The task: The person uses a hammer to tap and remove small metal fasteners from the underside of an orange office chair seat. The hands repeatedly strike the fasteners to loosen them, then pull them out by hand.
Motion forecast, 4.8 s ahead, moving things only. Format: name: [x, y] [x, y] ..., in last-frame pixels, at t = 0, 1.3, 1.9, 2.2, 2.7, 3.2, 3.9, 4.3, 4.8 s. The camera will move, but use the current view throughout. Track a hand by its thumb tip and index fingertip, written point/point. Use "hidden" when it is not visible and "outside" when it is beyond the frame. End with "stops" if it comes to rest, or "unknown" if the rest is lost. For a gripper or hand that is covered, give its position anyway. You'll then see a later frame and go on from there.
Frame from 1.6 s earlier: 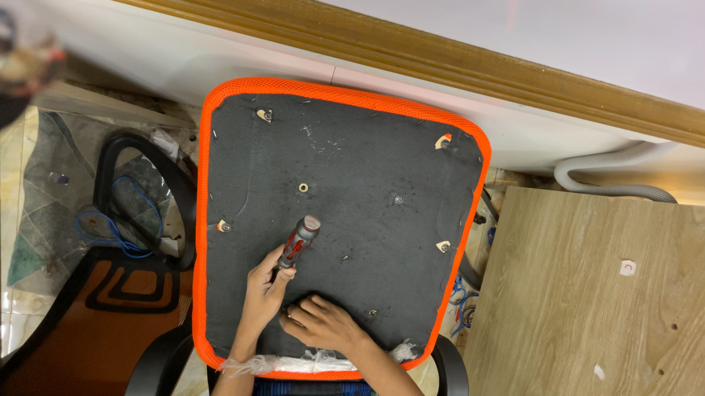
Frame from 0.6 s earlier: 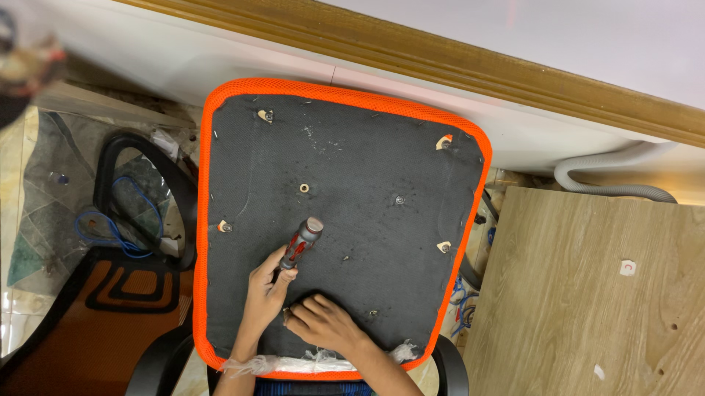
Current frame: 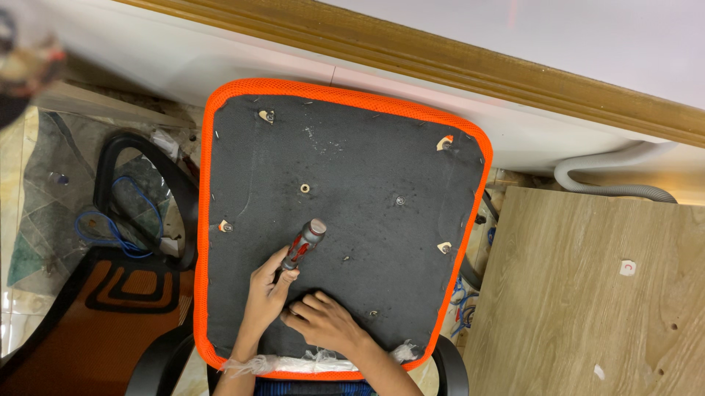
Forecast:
red and black screwdriver with metal cap: [295, 253] [295, 253] [308, 314] [321, 308] [309, 320] [328, 319] [303, 357] [298, 358] [297, 359]
left hand: [298, 269]/[295, 247] [296, 271]/[296, 247] [314, 327]/[321, 310] [288, 282]/[294, 265] [224, 303]/[211, 267] [233, 294]/[207, 256] [304, 334]/[307, 323] [300, 330]/[305, 323] [297, 330]/[299, 326]
right hand: [291, 323]/[287, 317] [281, 330]/[289, 311] [302, 318]/[302, 315] [299, 314]/[295, 312] [299, 322]/[290, 310] [300, 314]/[296, 316] stops

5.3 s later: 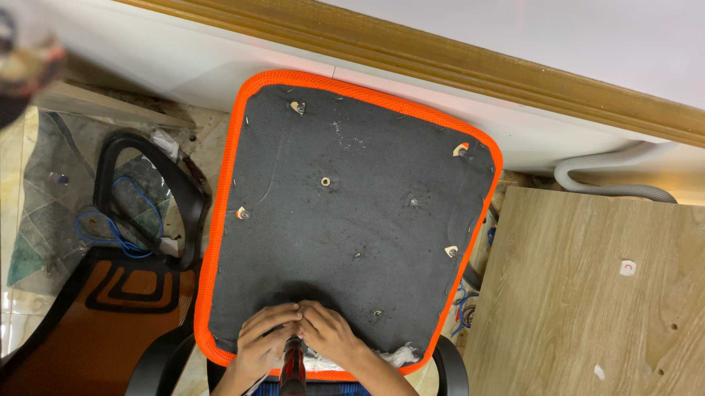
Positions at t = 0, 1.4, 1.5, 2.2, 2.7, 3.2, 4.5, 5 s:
left hand: [298, 333]/[298, 325] [282, 327]/[293, 313] [288, 325]/[292, 313] [289, 322]/[292, 312] [288, 323]/[292, 312] [284, 324]/[295, 313] [291, 320]/[291, 312] [290, 318]/[291, 308]
right hand: [298, 325]/[302, 319] [290, 328]/[284, 332] [287, 329]/[285, 331] [283, 330]/[290, 330] [291, 326]/[289, 325] [290, 327]/[282, 328] [286, 325]/[292, 322] [286, 324]/[292, 321]

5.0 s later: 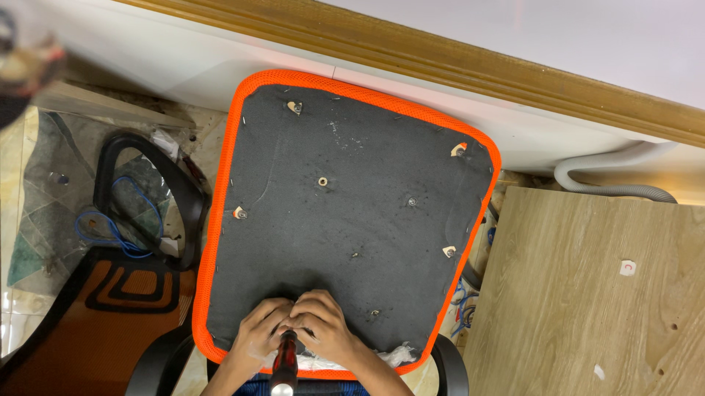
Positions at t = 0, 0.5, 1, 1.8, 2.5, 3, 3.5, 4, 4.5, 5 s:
red and black screwdriver with metal cap: [286, 350] [291, 349] [290, 352] [297, 346] [286, 350] [294, 350] [296, 351] [298, 350] [301, 351] [311, 348]
right hand: [286, 325]/[292, 321] [287, 323]/[290, 321] [287, 325]/[290, 324] [289, 326]/[289, 322] [290, 323]/[287, 322] [291, 346]/[282, 329] [291, 337]/[295, 330] [283, 349]/[291, 326] [291, 337]/[288, 333] [291, 345]/[293, 328]

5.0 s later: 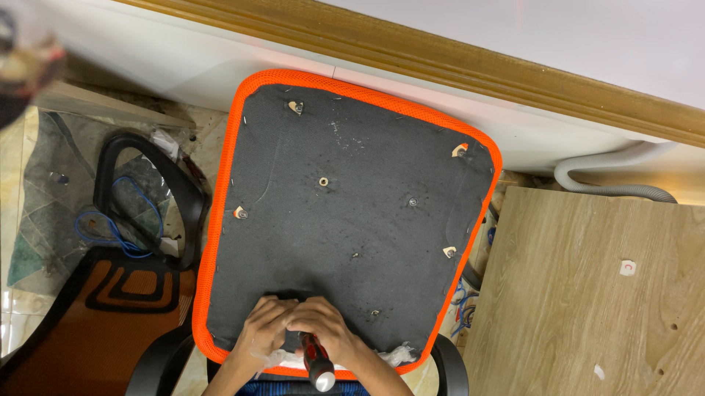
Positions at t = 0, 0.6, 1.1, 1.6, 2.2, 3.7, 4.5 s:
red and black screwdriver with metal cap: [312, 348] [299, 350] [304, 351] [297, 353] [300, 345] [309, 338] [293, 357]
right hand: [291, 345]/[293, 328] [290, 336]/[286, 330] [282, 356]/[297, 326] [289, 337]/[288, 333] [292, 342]/[292, 327] [299, 343]/[297, 326] [280, 346]/[289, 332]

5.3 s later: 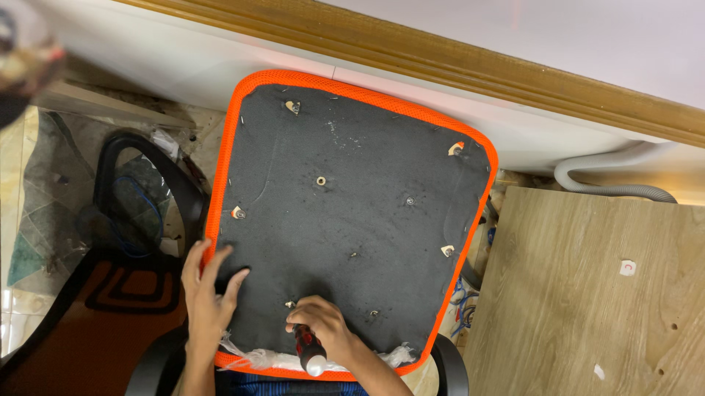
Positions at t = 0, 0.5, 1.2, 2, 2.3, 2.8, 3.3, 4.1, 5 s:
orange-edged chair seat with gray underside: [340, 224] [350, 238] [353, 241] stops
red and black screwdriver with metal cap: [305, 339] [308, 319] [272, 270] [285, 273] [260, 270] [247, 280] [267, 268] [255, 266] [243, 284]
left hand: [247, 274]/[228, 249] [255, 290]/[226, 252] [259, 295]/[226, 252] [255, 262]/[246, 237] [251, 260]/[244, 240] [252, 253]/[251, 233] [250, 247]/[254, 234] [253, 252]/[260, 240] [255, 251]/[262, 247]
right hand: [286, 325]/[291, 319] [311, 318]/[303, 316] [262, 272]/[257, 270] [263, 253]/[259, 253] [252, 256]/[252, 244] [251, 248]/[250, 243] [245, 259]/[263, 242] [246, 271]/[248, 247] [234, 277]/[234, 268]

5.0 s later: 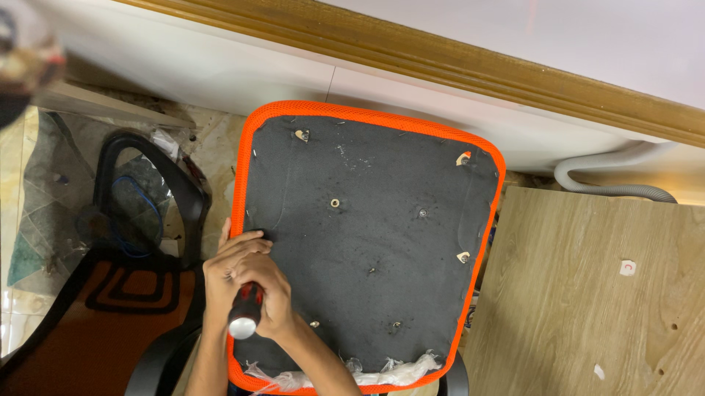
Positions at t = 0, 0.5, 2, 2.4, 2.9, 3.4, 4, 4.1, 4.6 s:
red and black screwdriver with metal cap: [250, 293] [230, 295] [247, 275] [271, 270] [265, 272] [244, 280] [241, 286] [233, 282] [233, 286]
left hand: [260, 257]/[267, 254] [261, 266]/[266, 258] [266, 260]/[263, 245] [253, 249]/[261, 241] [252, 248]/[261, 242] [262, 258]/[264, 245] [268, 263]/[267, 248] [263, 265]/[265, 246] [267, 270]/[266, 249]
right hand: [241, 287]/[240, 276] [242, 300]/[224, 283] [252, 269]/[250, 248] [252, 268]/[267, 250] [254, 272]/[267, 250] [250, 274]/[253, 254] [251, 276]/[253, 258] [242, 280]/[247, 259] [246, 275]/[246, 261]

